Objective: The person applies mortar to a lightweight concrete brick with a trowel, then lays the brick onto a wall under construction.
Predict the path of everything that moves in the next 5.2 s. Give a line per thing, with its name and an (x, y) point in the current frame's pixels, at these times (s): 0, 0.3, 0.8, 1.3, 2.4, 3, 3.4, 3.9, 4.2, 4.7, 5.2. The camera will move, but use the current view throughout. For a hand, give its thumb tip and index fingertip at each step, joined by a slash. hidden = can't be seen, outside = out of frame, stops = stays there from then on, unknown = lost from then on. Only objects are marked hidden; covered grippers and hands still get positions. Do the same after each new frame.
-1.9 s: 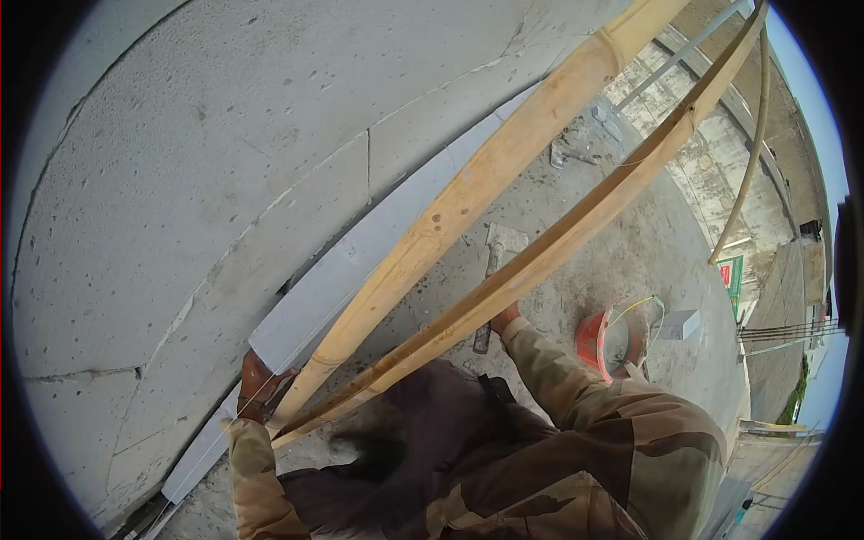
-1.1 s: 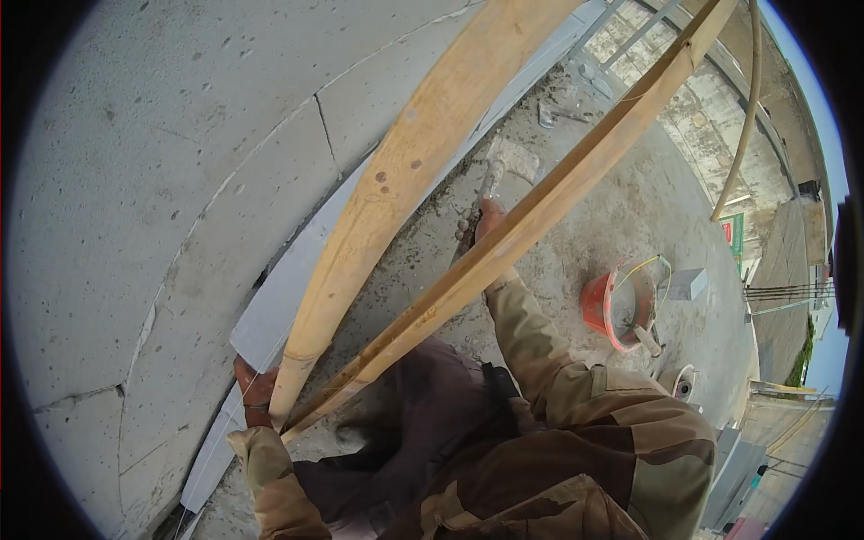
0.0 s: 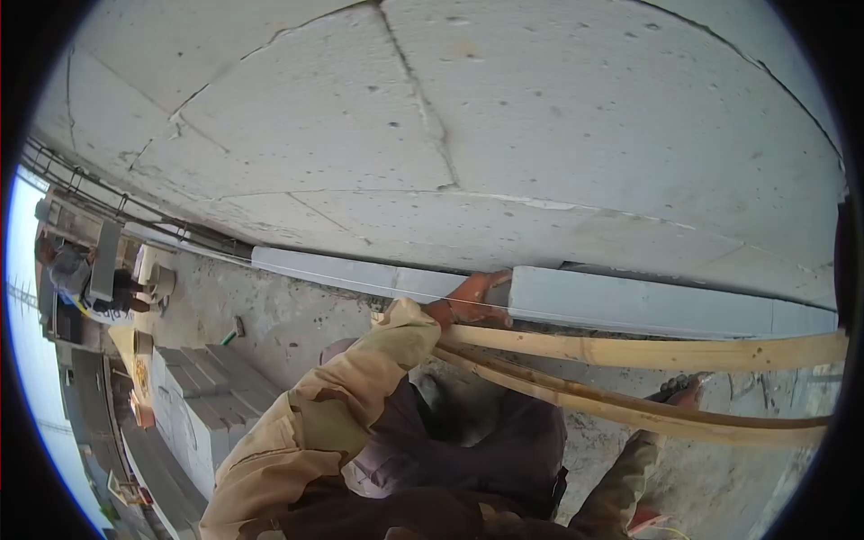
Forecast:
mortar-stained hatchet: (702, 383) (669, 408) (611, 442) (538, 482) (447, 267) (458, 269) (457, 268) (462, 258) stops

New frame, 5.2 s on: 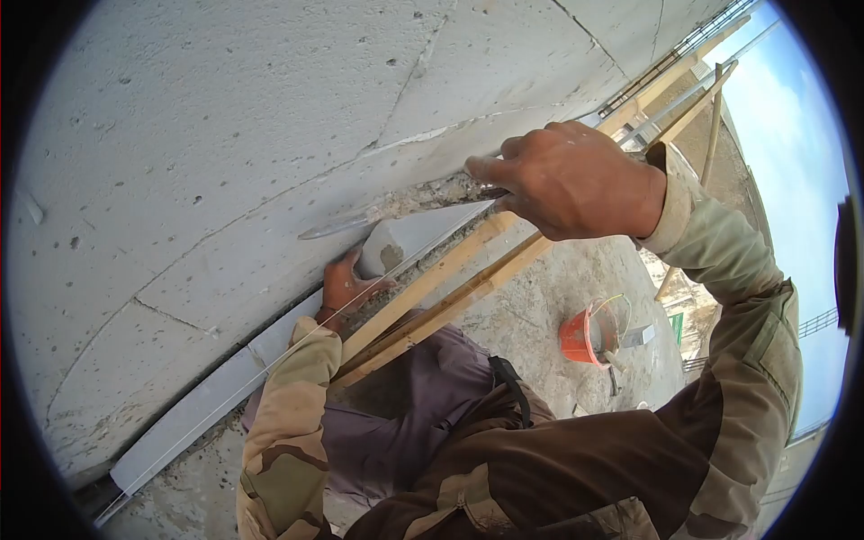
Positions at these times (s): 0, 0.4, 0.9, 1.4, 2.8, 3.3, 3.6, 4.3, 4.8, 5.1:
mortar-stained hatchet: (425, 196) (643, 312) (522, 358) (514, 316) (539, 195) (547, 190) (532, 203) (519, 215) (554, 221) (557, 190)
left hand: (394, 287)/(365, 248) (387, 283)/(368, 251) (357, 276)/(349, 268) (366, 271)/(359, 264) (371, 271)/(364, 264) (374, 267)/(367, 262) (375, 265)/(369, 261) (368, 279)/(358, 269) (364, 279)/(357, 257) (366, 279)/(358, 255)
right hand: (519, 202)/(496, 175) (618, 329)/(611, 326) (520, 357)/(519, 366) (516, 323)/(515, 333) (536, 199)/(526, 206) (542, 192)/(532, 198) (530, 200)/(518, 205) (514, 220)/(504, 230) (553, 240)/(547, 244) (560, 207)/(559, 208)

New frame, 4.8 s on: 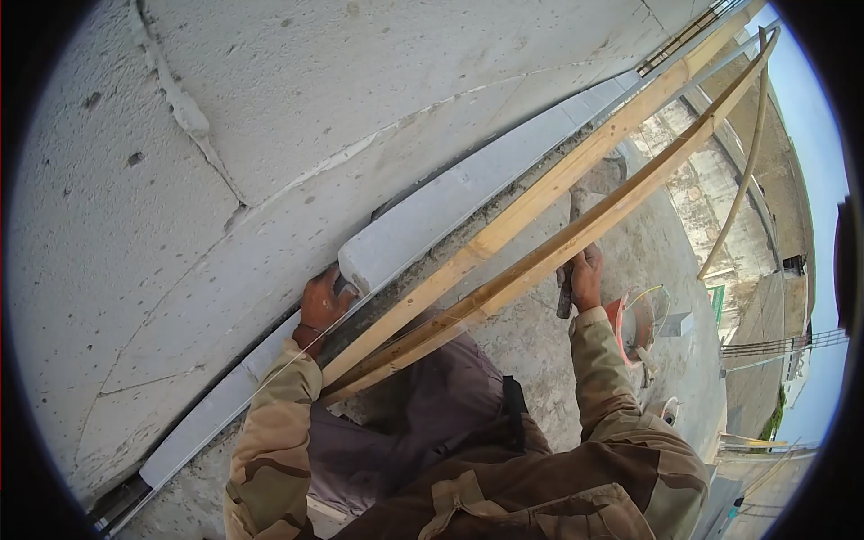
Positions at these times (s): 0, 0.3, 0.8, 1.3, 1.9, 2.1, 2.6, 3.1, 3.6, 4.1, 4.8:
mortar-stained hatchet: (578, 216) (584, 174) (560, 150) (536, 176) (527, 160) (494, 167) (451, 185) (448, 188) (451, 182) (523, 144) (550, 155)
left hand: (351, 291)/(342, 266) (353, 291)/(343, 264) (350, 290)/(339, 265) (350, 292)/(338, 264) (351, 290)/(336, 265) (350, 290)/(336, 262) (342, 294)/(336, 263) (342, 292)/(334, 264) (349, 291)/(337, 264) (338, 299)/(335, 267) (334, 303)/(336, 279)
right hand: (575, 241)/(568, 245) (586, 198)/(587, 197) (578, 188)/(581, 171) (553, 205)/(556, 200) (546, 180)/(536, 157) (524, 178)/(509, 151) (500, 178)/(474, 157) (495, 180)/(469, 159) (491, 181)/(465, 157) (550, 155)/(537, 131) (579, 174)/(573, 154)

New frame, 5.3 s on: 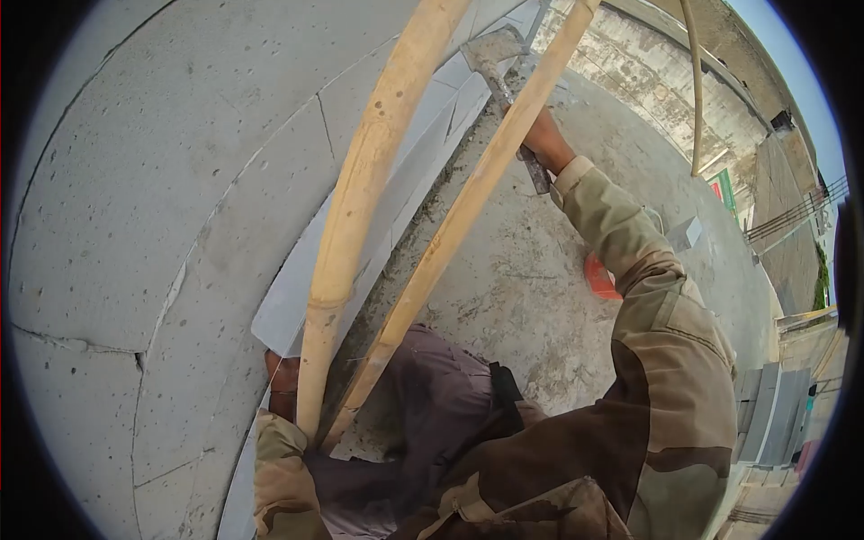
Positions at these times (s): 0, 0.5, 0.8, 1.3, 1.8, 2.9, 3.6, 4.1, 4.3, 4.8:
mortar-stained hatchet: (502, 92) (455, 91) (453, 93) (460, 98) (479, 134) (228, 405) (440, 404) (464, 297) (432, 280) (425, 288)
right hand: (500, 111)/(505, 117) (467, 112)/(471, 111) (459, 106)/(481, 113) (465, 107)/(489, 113) (490, 170)/(495, 178) (228, 396)/(214, 378) (490, 442)/(475, 422) (488, 289)/(481, 279) (445, 256)/(436, 251) (418, 256)/(410, 249)

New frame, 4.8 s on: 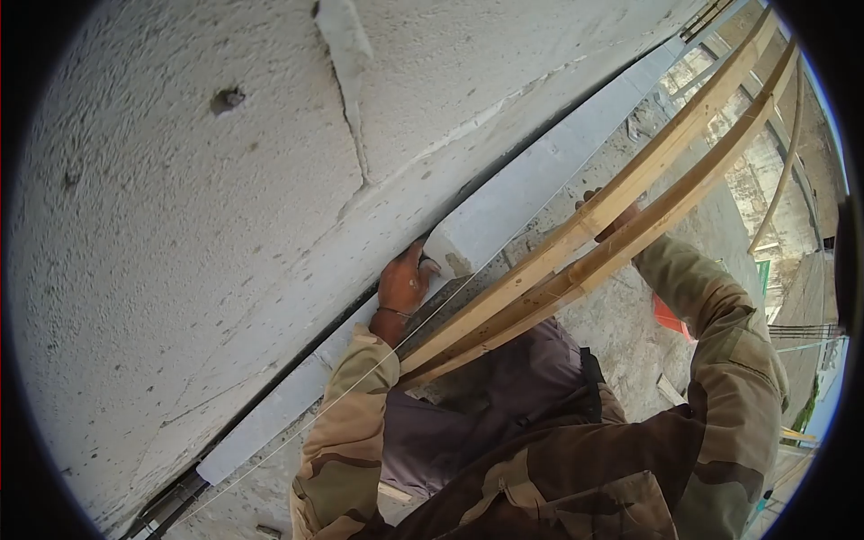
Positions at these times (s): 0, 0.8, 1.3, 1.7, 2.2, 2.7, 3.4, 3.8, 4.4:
mortar-stained hatchet: (581, 252) (576, 251) (575, 254) (585, 286) (569, 295) (588, 269) (609, 148) (629, 131) (600, 323)
left hand: (434, 265)/(422, 239) (431, 267)/(422, 239) (430, 269)/(421, 242) (431, 266)/(421, 243) (437, 272)/(423, 250) (437, 273)/(431, 254) (446, 266)/(439, 255) (442, 266)/(435, 258) (430, 273)/(427, 266)
right hand: (587, 222)/(579, 212) (584, 219)/(578, 203) (593, 216)/(585, 204) (587, 311)/(590, 310) (557, 332)/(566, 329) (587, 286)/(587, 291) (612, 150)/(599, 151) (631, 144)/(617, 146) (606, 350)/(605, 353)

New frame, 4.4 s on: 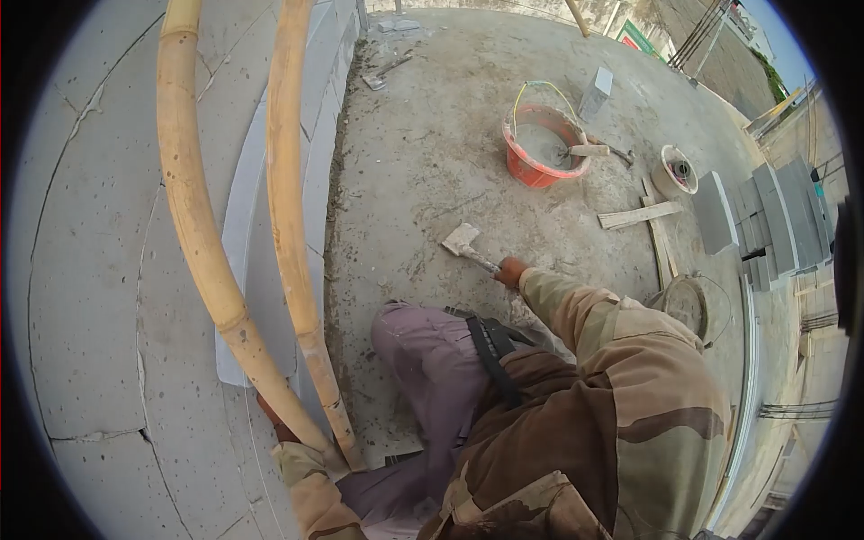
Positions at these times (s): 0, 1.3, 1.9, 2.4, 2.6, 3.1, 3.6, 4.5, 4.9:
gray lightweight concrete brick: hidden hidden hidden hidden hidden hidden hidden (588, 363) (543, 359)
right hand: (495, 275)/(502, 274) (445, 389)/(442, 367) (725, 467)/(721, 451) (806, 399)/(806, 380) (809, 401)/(809, 388) unknown

